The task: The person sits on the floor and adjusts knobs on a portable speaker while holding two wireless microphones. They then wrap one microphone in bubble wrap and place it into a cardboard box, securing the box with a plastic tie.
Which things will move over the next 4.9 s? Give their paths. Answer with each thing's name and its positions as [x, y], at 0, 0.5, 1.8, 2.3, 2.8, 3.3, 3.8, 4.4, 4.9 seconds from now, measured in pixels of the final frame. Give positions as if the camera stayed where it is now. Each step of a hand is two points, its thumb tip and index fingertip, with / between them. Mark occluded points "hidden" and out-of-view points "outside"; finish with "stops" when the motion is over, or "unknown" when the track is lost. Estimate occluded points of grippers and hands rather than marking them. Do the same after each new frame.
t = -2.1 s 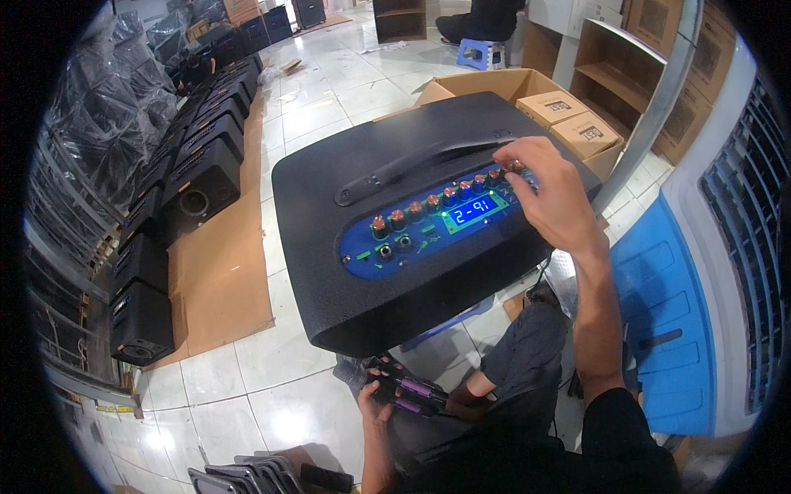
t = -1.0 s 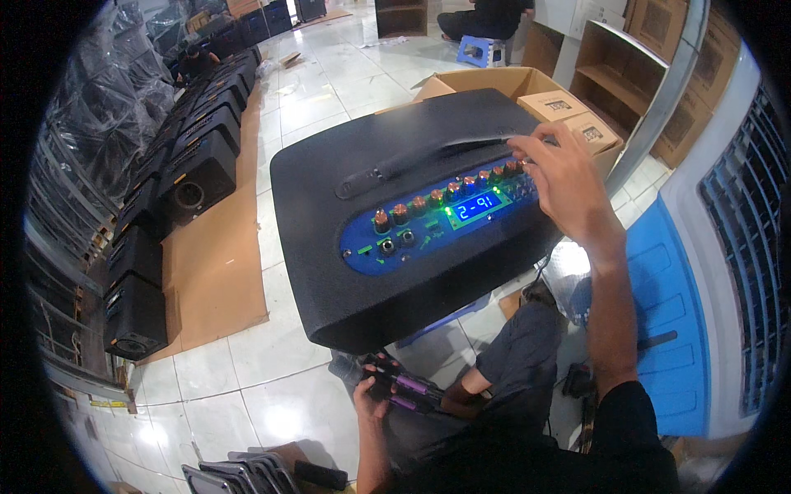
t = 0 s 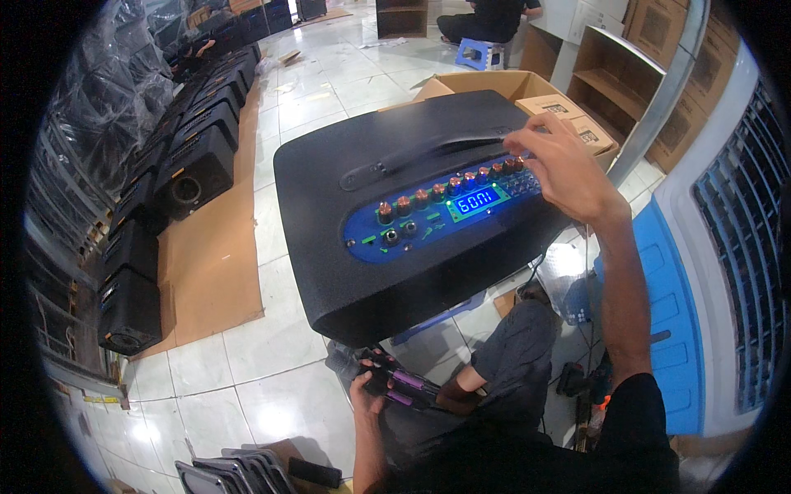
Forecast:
black wireless microphone with silver mesh head: [377, 385] [376, 385] [381, 385] [373, 385] [370, 403] [408, 433] [405, 451] [397, 435] [416, 432]
black wireless microphone with silver mesh head: [389, 370] [389, 371] [388, 369] [389, 371] [383, 384] [418, 405] [438, 392] [453, 408] [469, 386]
left hand: [367, 374]/[369, 364] [368, 375]/[369, 364] [374, 376]/[374, 364] [364, 377]/[366, 366] [366, 399]/[367, 384] [421, 432]/[414, 400] [431, 458]/[422, 423] [411, 426]/[397, 406] [431, 445]/[416, 406]
right hand: [528, 163]/[519, 145] [532, 163]/[522, 147] [399, 214]/[390, 197] [386, 213]/[382, 197] [379, 213]/[370, 207] [451, 282]/[450, 278] [439, 412]/[431, 396] [459, 431]/[443, 418] [476, 407]/[460, 401]

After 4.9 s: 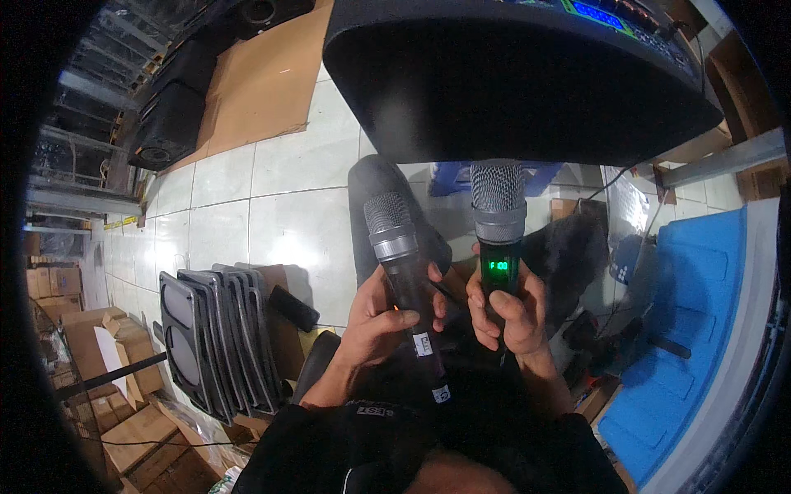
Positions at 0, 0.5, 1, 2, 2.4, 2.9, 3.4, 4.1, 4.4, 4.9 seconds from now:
black wireless microphone with silver mesh head: [409, 290] [413, 285] [409, 279] [409, 283] [423, 308] [559, 356] [568, 362] [546, 359] [550, 361] [576, 355]
black wireless microphone with silver mesh head: [499, 259] [501, 265] [496, 269] [488, 271] [430, 270] [517, 329] [528, 334] [516, 317] [517, 314] [525, 313]
left hand: [418, 314]/[424, 257] [427, 310]/[421, 248] [424, 301]/[420, 248] [434, 302]/[428, 254] [445, 336]/[440, 300] [575, 341]/[549, 296] [577, 340]/[573, 291] [567, 340]/[549, 283] [570, 333]/[547, 277] [613, 327]/[575, 277]
right hand: [495, 291]/[479, 275] [536, 292]/[479, 245] [532, 293]/[472, 251] [514, 286]/[477, 261] [455, 314]/[458, 265] [489, 273]/[495, 262] [533, 246]/[532, 240] [655, 36]/[650, 14] [656, 36]/[651, 10] [693, 50]/[694, 60]

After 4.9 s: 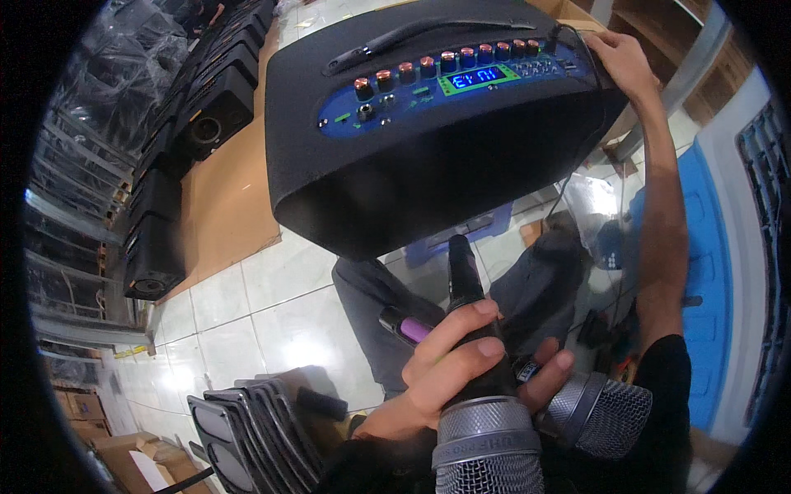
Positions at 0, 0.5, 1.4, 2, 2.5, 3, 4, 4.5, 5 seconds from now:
black wireless microphone with silver mesh head: [529, 380] [549, 356] [556, 372] [559, 369] [555, 383] [559, 374] [540, 362] stops
black wireless microphone with silver mesh head: [476, 364] [499, 345] [507, 357] [508, 357] [503, 361] [515, 362] [488, 344] stops
left hand: [566, 344]/[497, 332] [584, 322]/[522, 308] [590, 334]/[535, 322] [594, 331]/[539, 321] [571, 359]/[509, 309] [593, 337]/[541, 321] [562, 328]/[503, 301] [574, 328]/[515, 300] [574, 326]/[514, 303]
right hand: [585, 33]/[590, 40] [577, 35]/[583, 47] [576, 38]/[582, 51] [577, 35]/[584, 50] [577, 35]/[584, 48] [578, 36]/[586, 52] [479, 65]/[477, 46] [478, 63]/[470, 50] [477, 66]/[474, 53]

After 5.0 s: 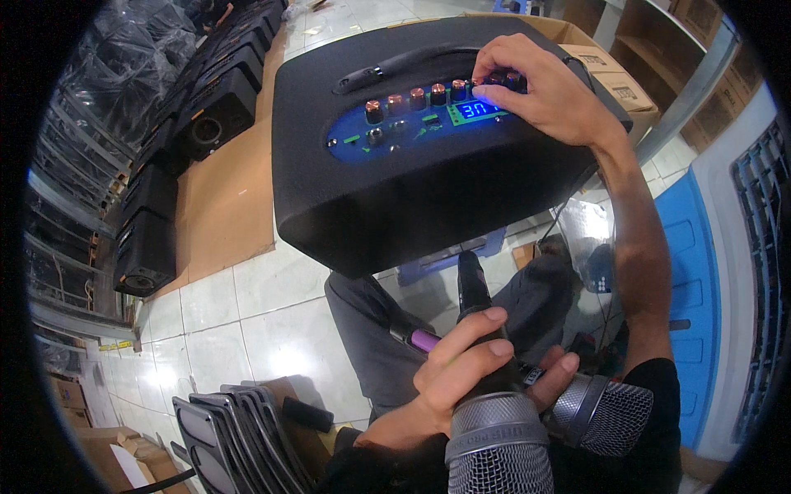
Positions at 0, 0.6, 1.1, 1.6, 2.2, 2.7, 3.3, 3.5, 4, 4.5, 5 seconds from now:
left hand: [564, 350]/[509, 328] [556, 364]/[496, 330] [560, 360]/[500, 334] [555, 363]/[499, 334] [557, 362]/[504, 332] [557, 361]/[499, 334] [569, 353]/[510, 335] stops
right hand: [485, 94]/[483, 80] [481, 95]/[484, 82] [483, 94]/[482, 79] [480, 96]/[483, 81] [483, 92]/[482, 77] [484, 92]/[477, 75] [485, 91]/[481, 75] [485, 96]/[482, 77] [480, 96]/[479, 78] [478, 94]/[484, 79] [502, 91]/[499, 72]

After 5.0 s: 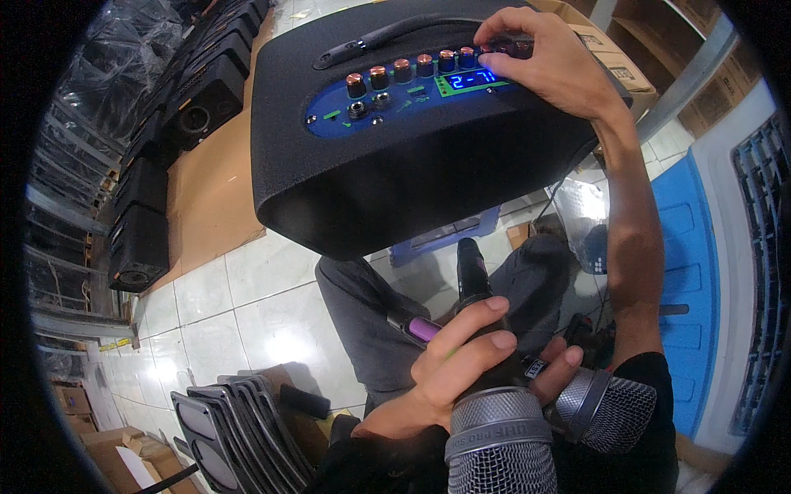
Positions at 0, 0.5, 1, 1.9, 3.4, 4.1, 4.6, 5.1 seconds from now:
black wireless microphone with silver mesh head: [534, 373] [532, 374] [534, 374] [536, 373] [484, 389] [468, 422] [456, 418] [452, 415]
black wireless microphone with silver mesh head: [487, 359] [486, 360] [486, 361] [491, 360] [409, 355] [393, 377] [386, 375] [381, 374]
left hand: [573, 343]/[514, 321] [576, 343]/[512, 323] [578, 346]/[512, 323] [562, 348]/[508, 324] [479, 370]/[419, 302] [484, 422]/[406, 341] [482, 406]/[399, 358] [473, 421]/[387, 340]
right hand: [493, 61]/[490, 43] [487, 59]/[485, 50] [482, 57]/[488, 49] [487, 61]/[486, 51] [507, 56]/[488, 39] [539, 33]/[522, 14] [531, 43]/[518, 30] [520, 49]/[502, 31]

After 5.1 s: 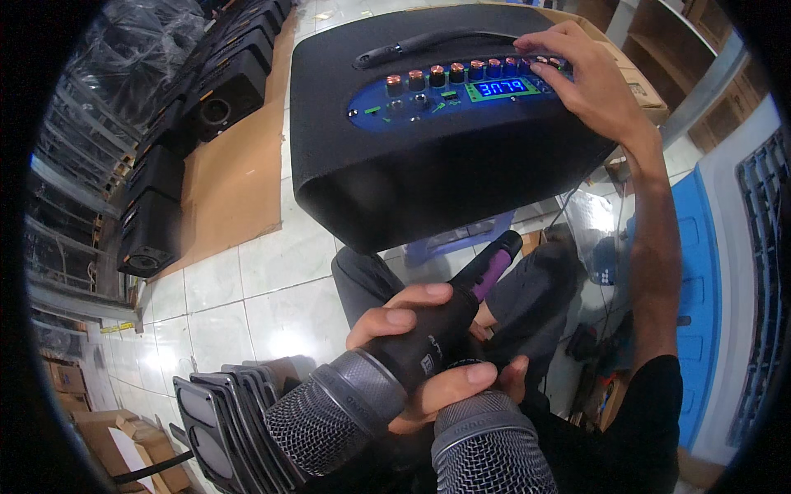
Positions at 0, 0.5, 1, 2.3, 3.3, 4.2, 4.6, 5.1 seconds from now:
black wireless microphone with silver mesh head: [475, 389] [478, 391] [476, 392] [480, 394] [481, 373] [489, 373] [488, 376] [491, 381]
black wireless microphone with silver mesh head: [410, 348] [412, 348] [410, 349] [420, 350] [422, 331] [431, 332] [430, 335] [432, 338]
left hand: [491, 399]/[420, 314] [504, 382]/[442, 324] [487, 399]/[420, 315] [497, 395]/[435, 316] [488, 386]/[424, 300] [493, 386]/[435, 297] stops
right hand: [541, 64]/[526, 47] [537, 64]/[525, 43] [545, 61]/[532, 39] [555, 56]/[541, 40] [505, 72]/[491, 48] [500, 73]/[491, 51] [506, 71]/[491, 51] [526, 55]/[509, 36]

